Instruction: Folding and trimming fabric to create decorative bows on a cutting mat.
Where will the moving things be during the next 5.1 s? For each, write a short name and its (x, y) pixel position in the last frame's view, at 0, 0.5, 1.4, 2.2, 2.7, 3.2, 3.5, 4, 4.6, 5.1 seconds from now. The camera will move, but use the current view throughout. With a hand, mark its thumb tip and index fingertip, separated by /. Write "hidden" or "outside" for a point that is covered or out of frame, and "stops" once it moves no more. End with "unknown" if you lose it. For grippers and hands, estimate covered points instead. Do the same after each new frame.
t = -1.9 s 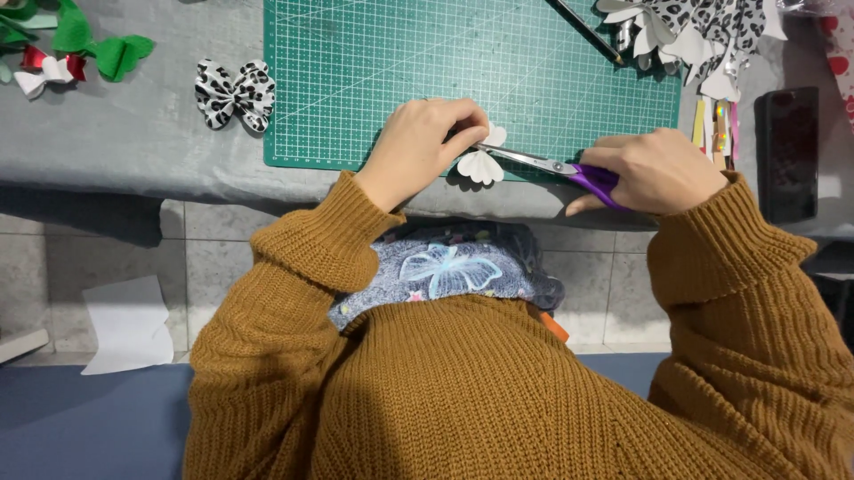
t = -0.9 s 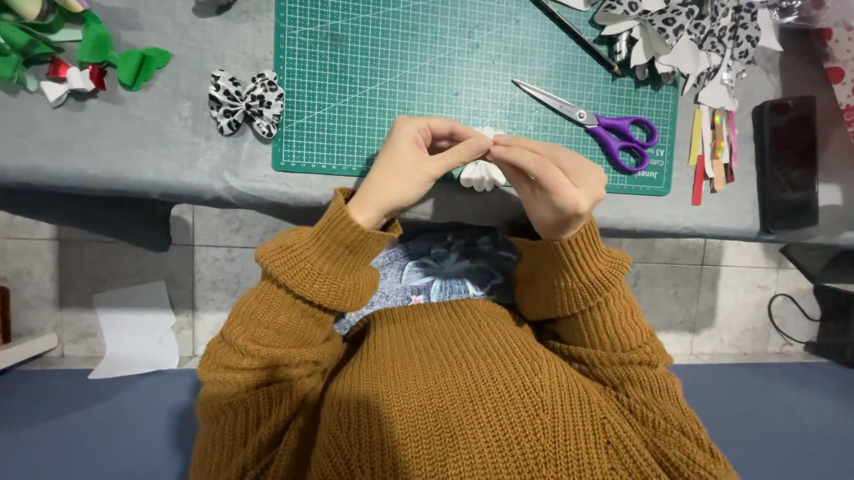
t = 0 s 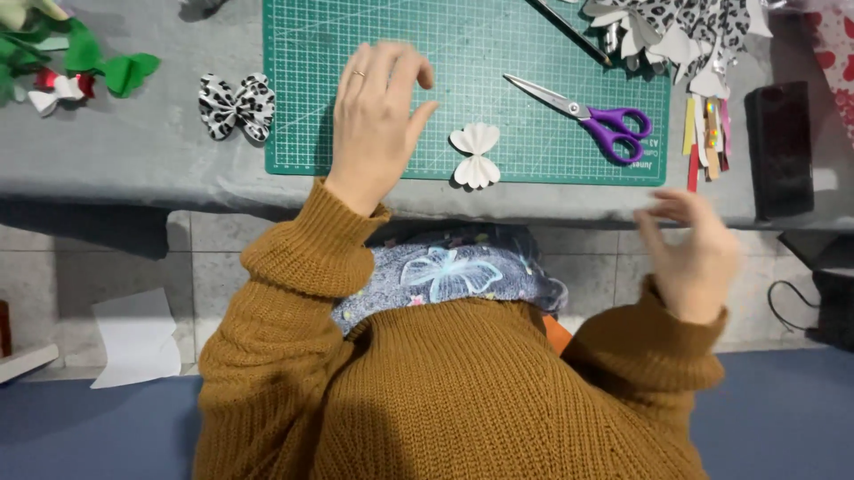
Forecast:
leopard-print bow with white back: (475, 155) (469, 153) (468, 162) (456, 159) (219, 133) (211, 137) stops
scalloped leopard-print fabric piece: hidden hidden hidden hidden outside outside outside outside (504, 112) (464, 150)
left hand: (435, 99)/(419, 86) (415, 127)/(398, 104) (449, 154)/(450, 148) (458, 169)/(456, 164) (197, 122)/(201, 131) (206, 145)/(153, 125) (234, 161)/(196, 147) (198, 180)/(165, 173) (364, 195)/(355, 191) (427, 183)/(422, 176)
right hand: (641, 219)/(663, 204) (467, 179)/(474, 166) (478, 186)/(500, 139) (477, 189)/(487, 142) (497, 176)/(503, 149) (561, 142)/(565, 121) (678, 29)/(679, 6) (536, 1)/outside (533, 79)/(524, 68) (488, 158)/(490, 141)

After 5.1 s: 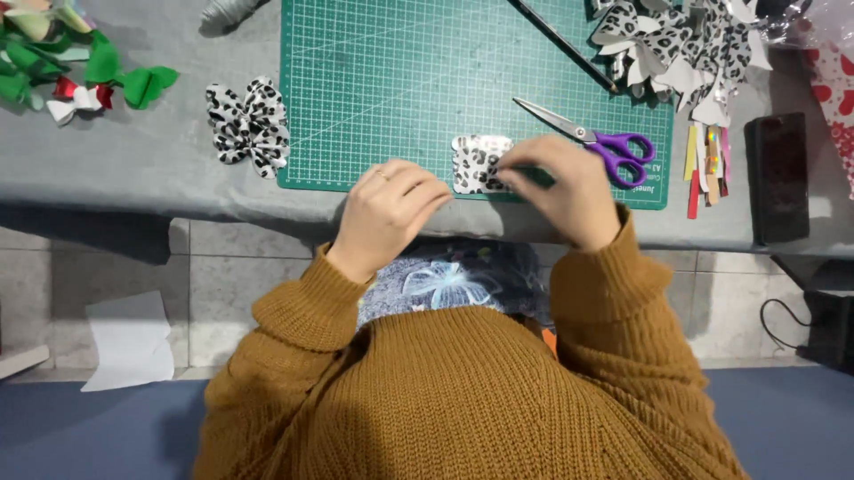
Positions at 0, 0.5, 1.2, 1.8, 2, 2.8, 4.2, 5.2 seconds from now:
left hand: (444, 194)/(440, 187) (469, 188)/(466, 174) (458, 182)/(460, 179) (469, 171)/(467, 160) (469, 161)/(464, 161) (472, 161)/(469, 148) (471, 151)/(465, 147) (470, 145)/(470, 144)
right hand: (503, 172)/(506, 156) (501, 184)/(503, 170) (499, 181)/(500, 172) (497, 173)/(498, 159) (496, 169)/(500, 159) (498, 167)/(499, 148) (500, 156)/(499, 143) (512, 149)/(521, 127)

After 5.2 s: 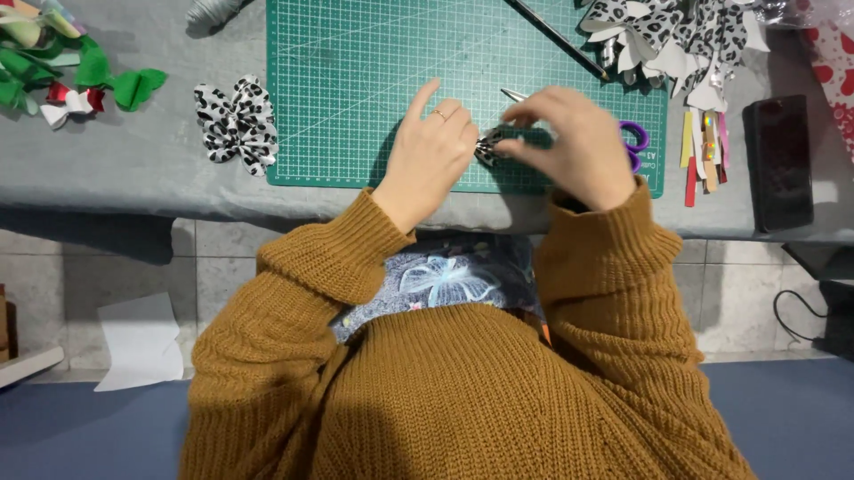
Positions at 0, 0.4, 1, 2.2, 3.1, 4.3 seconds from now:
scalloped leopard-print fabric piece: (482, 147) (471, 183) (420, 98) (447, 60) (507, 119) (486, 139)
left hand: (461, 141)/(461, 140) (454, 181)/(448, 175) (395, 115)/(391, 109) (430, 74)/(428, 70) (493, 127)/(489, 120) (472, 147)/(472, 131)
right hand: (503, 144)/(511, 122) (508, 119)/(516, 101) (436, 103)/(443, 89) (608, 218)/(607, 210) (501, 154)/(505, 142) (485, 174)/(484, 169)

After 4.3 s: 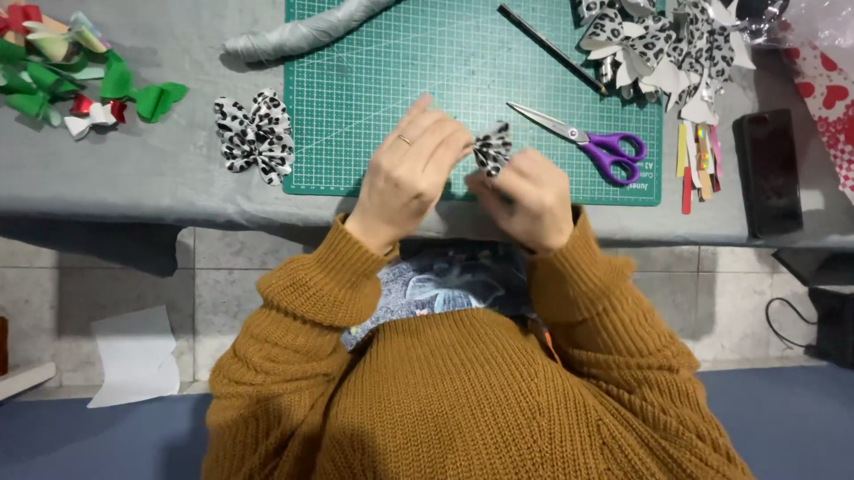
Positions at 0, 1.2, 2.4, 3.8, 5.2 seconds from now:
scalloped leopard-print fabric piece: (484, 147) (481, 171) (491, 167) (498, 175) (481, 137)
left hand: (471, 154)/(471, 139) (458, 161)/(461, 146) (473, 170)/(473, 157) (475, 171)/(483, 156) (455, 144)/(455, 138)
right hand: (483, 180)/(483, 175) (483, 151)/(486, 150) (504, 136)/(502, 127) (504, 136)/(508, 134) (496, 136)/(493, 132)

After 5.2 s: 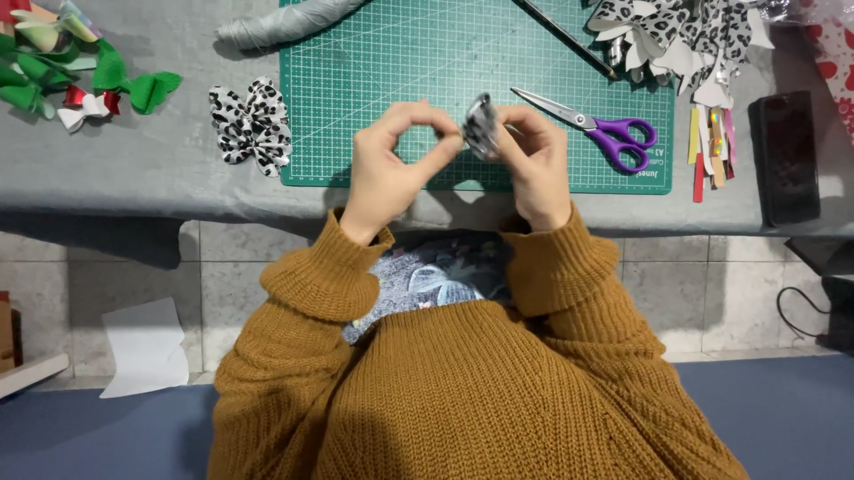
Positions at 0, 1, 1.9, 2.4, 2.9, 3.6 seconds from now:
scalloped leopard-print fabric piece: (479, 128) (462, 163) (464, 160) (465, 161) (470, 164) (474, 162)
left hand: (452, 136)/(452, 129) (441, 176)/(450, 165) (465, 160)/(460, 155) stops
right hand: (494, 127)/(492, 123) (474, 187)/(475, 181) (474, 170)/(477, 166) (486, 145)/(493, 135) (477, 165)/(487, 155) (481, 163)/(487, 155)

